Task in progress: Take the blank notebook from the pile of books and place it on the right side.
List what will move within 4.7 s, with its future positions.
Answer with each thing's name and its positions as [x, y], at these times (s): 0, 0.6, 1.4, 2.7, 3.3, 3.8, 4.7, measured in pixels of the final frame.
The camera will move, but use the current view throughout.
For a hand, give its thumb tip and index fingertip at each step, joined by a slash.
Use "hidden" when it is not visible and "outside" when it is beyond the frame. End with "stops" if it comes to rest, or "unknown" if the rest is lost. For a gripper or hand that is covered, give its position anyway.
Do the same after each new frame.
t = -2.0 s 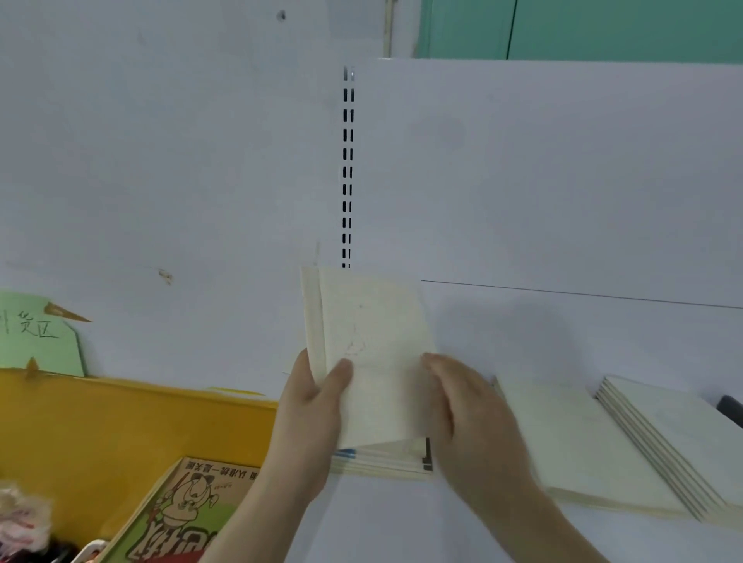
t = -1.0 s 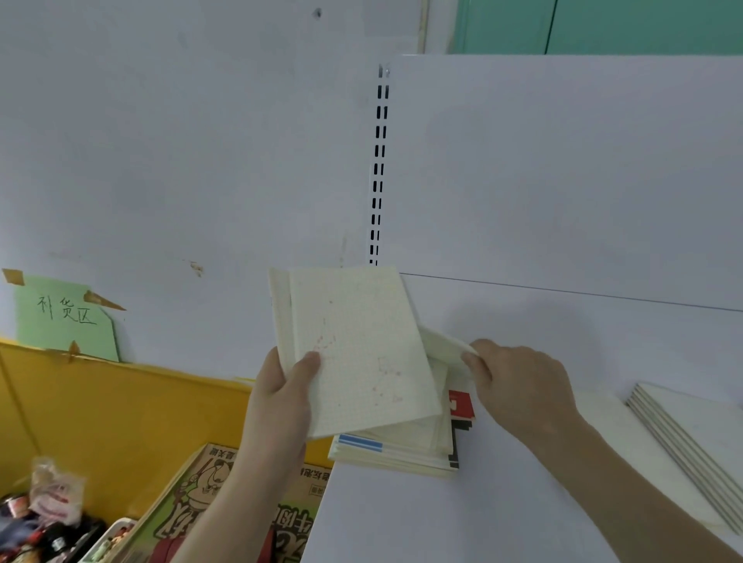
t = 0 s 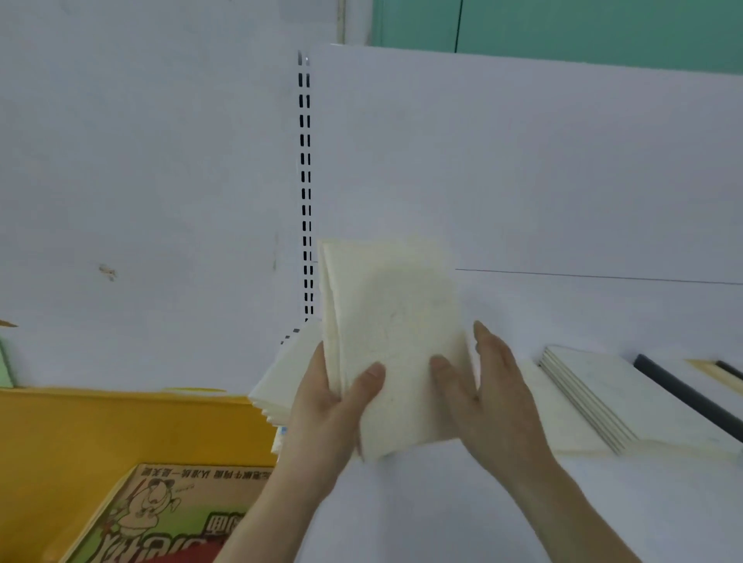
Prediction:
bunch of cream blank notebooks: [395, 346] [482, 413] [534, 384] [541, 395] [556, 391] [539, 397] [539, 397]
bunch of cream notebooks with faint blue marks: [290, 374] [290, 374] [290, 374] [290, 374] [290, 374] [290, 374] [372, 338]
left hand: [385, 364]/[365, 336] [444, 421]/[422, 400] [502, 386]/[474, 372] [537, 455]/[492, 374] [546, 404]/[490, 363] [339, 369]/[316, 356] [322, 342]/[311, 328]
right hand: [438, 354]/[466, 323] [506, 446]/[518, 418] [588, 407]/[569, 371] [576, 458]/[552, 388] [580, 418]/[554, 366] [418, 401]/[417, 386] [418, 336]/[426, 333]

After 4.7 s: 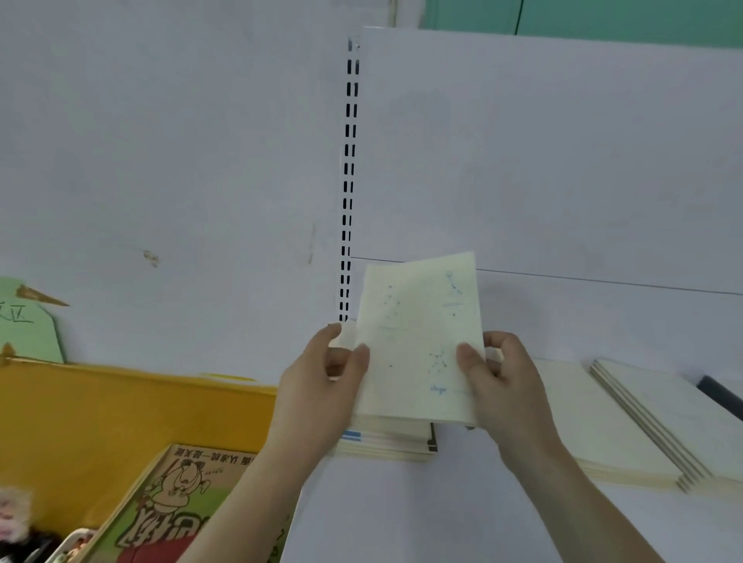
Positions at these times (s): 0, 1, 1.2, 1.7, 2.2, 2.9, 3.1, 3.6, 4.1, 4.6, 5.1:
bunch of cream notebooks with faint blue marks: [418, 342] [384, 348] [403, 339] [350, 343] [345, 358] [424, 356] [441, 363] [566, 430] [552, 431] outside [708, 413]
left hand: [362, 342]/[350, 326] [294, 346]/[300, 343] [316, 337]/[334, 353] [316, 356]/[323, 345] [298, 362]/[305, 351] [387, 357]/[381, 351] [426, 382]/[406, 366] [513, 477]/[515, 446] [545, 477]/[528, 441] outside/[674, 373] [713, 413]/[665, 416]
right hand: [463, 342]/[473, 339] [508, 341]/[508, 340] [475, 343]/[476, 344] [451, 351]/[451, 381] [428, 393]/[449, 406] [487, 387]/[489, 392] [494, 405]/[501, 390] [611, 477]/[624, 436] [646, 505]/[632, 466] outside outside

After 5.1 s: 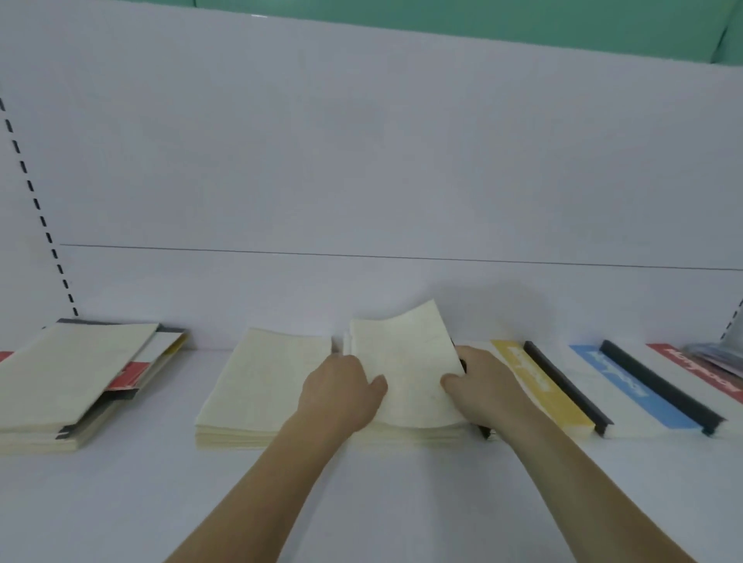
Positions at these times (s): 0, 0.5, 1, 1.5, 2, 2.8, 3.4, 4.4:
bunch of cream notebooks with faint blue marks: [406, 369] [391, 376] [393, 375] [415, 373] stops
cream blank notebook: [67, 374] [67, 374] [67, 374] [67, 374] [75, 373] [121, 325] [259, 373] [251, 372]
left hand: [379, 368]/[354, 376] [365, 363]/[344, 360] [361, 347]/[347, 349] [140, 365]/[147, 356] [0, 389]/outside [10, 369]/[15, 378] [211, 370]/[220, 358] [212, 398]/[202, 346]
right hand: [451, 376]/[438, 364] [429, 373]/[436, 373] [428, 357]/[437, 341] [236, 374]/[246, 344] [74, 392]/[99, 419] [106, 374]/[117, 365] [233, 420]/[295, 364] [218, 396]/[261, 377]

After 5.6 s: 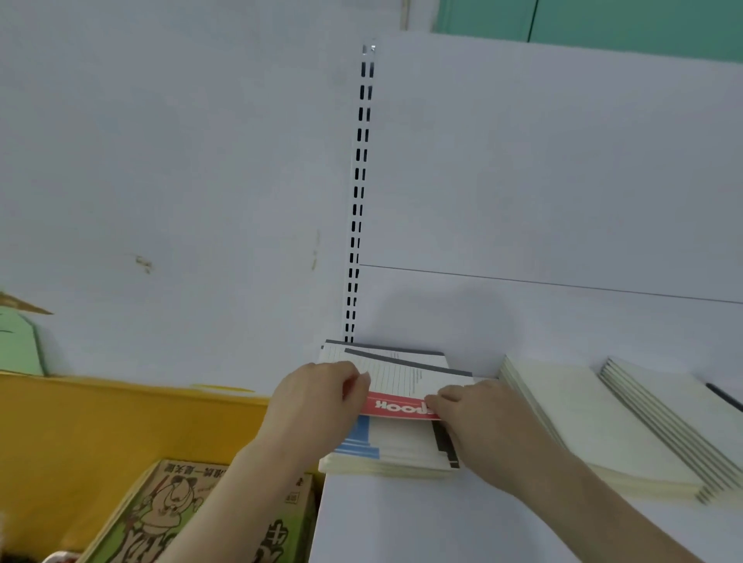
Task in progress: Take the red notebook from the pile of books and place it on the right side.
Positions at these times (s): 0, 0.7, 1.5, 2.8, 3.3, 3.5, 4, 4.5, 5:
bunch of red-striped notebooks: [397, 383] [395, 393] [455, 415] [442, 397] [472, 392] [478, 399] [458, 389] [445, 382] [453, 373]
left hand: [362, 366]/[348, 399] [390, 352]/[385, 350] [400, 378]/[371, 339] [414, 386]/[425, 375] [374, 362]/[364, 357] [380, 385]/[346, 369] [378, 332]/[363, 350] [408, 380]/[403, 362] [411, 344]/[420, 374]
right hand: [448, 416]/[424, 399] [503, 358]/[510, 329] [507, 398]/[498, 399] [506, 387]/[489, 398] [527, 381]/[526, 379] [531, 387]/[530, 386] [521, 379]/[512, 380] [507, 370]/[490, 370] [497, 370]/[497, 361]

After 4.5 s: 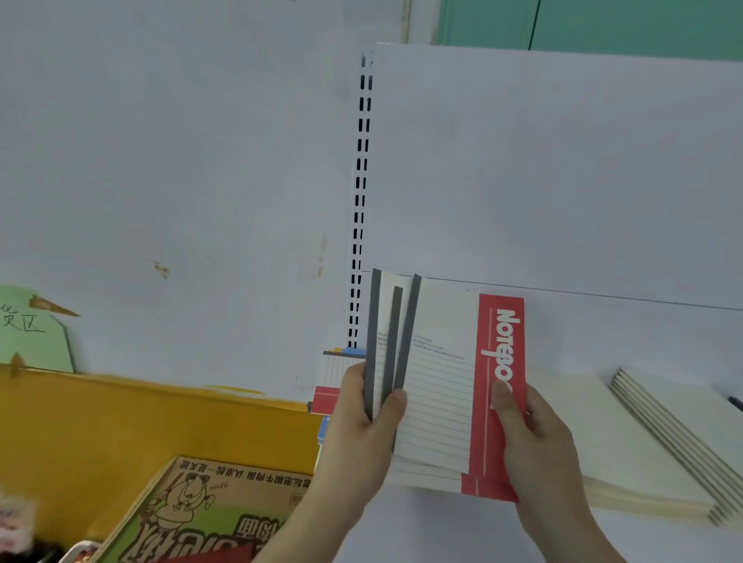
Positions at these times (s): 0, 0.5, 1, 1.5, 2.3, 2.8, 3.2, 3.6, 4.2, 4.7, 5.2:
bunch of red-striped notebooks: [447, 389] [458, 379] [466, 403] [461, 390] [469, 456] [461, 512] [477, 512] outside hidden outside outside
left hand: [400, 387]/[396, 369] [402, 351]/[413, 381] [392, 386]/[365, 348] [384, 327]/[357, 344] [413, 452]/[402, 425] [421, 469]/[407, 448] [418, 469]/[410, 467] [678, 517]/[672, 537] outside outside outside
right hand: [501, 379]/[485, 379] [491, 379]/[492, 370] [496, 392]/[498, 377] [498, 386]/[500, 382] [497, 452]/[504, 436] [480, 489]/[495, 462] [509, 513]/[510, 463] outside unknown

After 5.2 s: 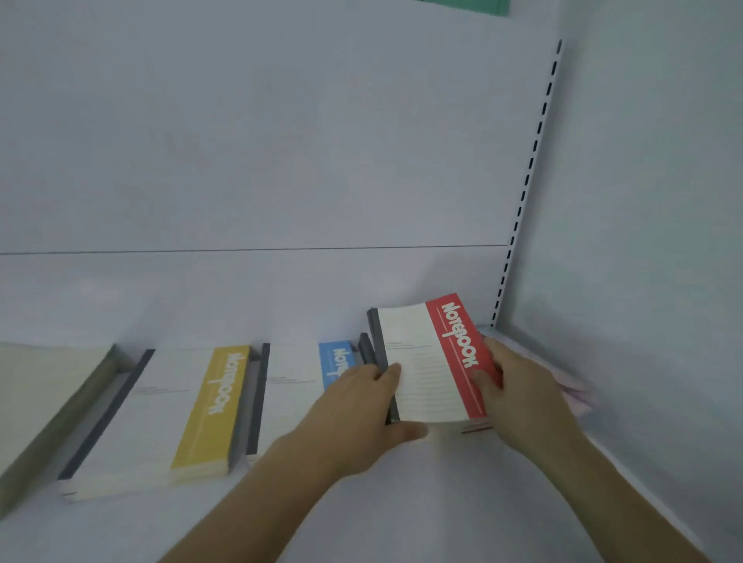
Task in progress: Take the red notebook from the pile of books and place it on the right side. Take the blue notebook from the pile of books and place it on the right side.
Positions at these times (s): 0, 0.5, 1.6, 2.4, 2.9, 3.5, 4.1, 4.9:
bunch of red-striped notebooks: [432, 362] [444, 373] [462, 380] [376, 465] hidden hidden hidden hidden
left hand: [427, 421]/[403, 361] [430, 420]/[391, 399] [439, 417]/[392, 368] outside outside outside outside outside
right hand: [475, 366]/[467, 338] [451, 383]/[471, 394] [465, 417]/[453, 360] outside/[120, 426] outside outside outside outside

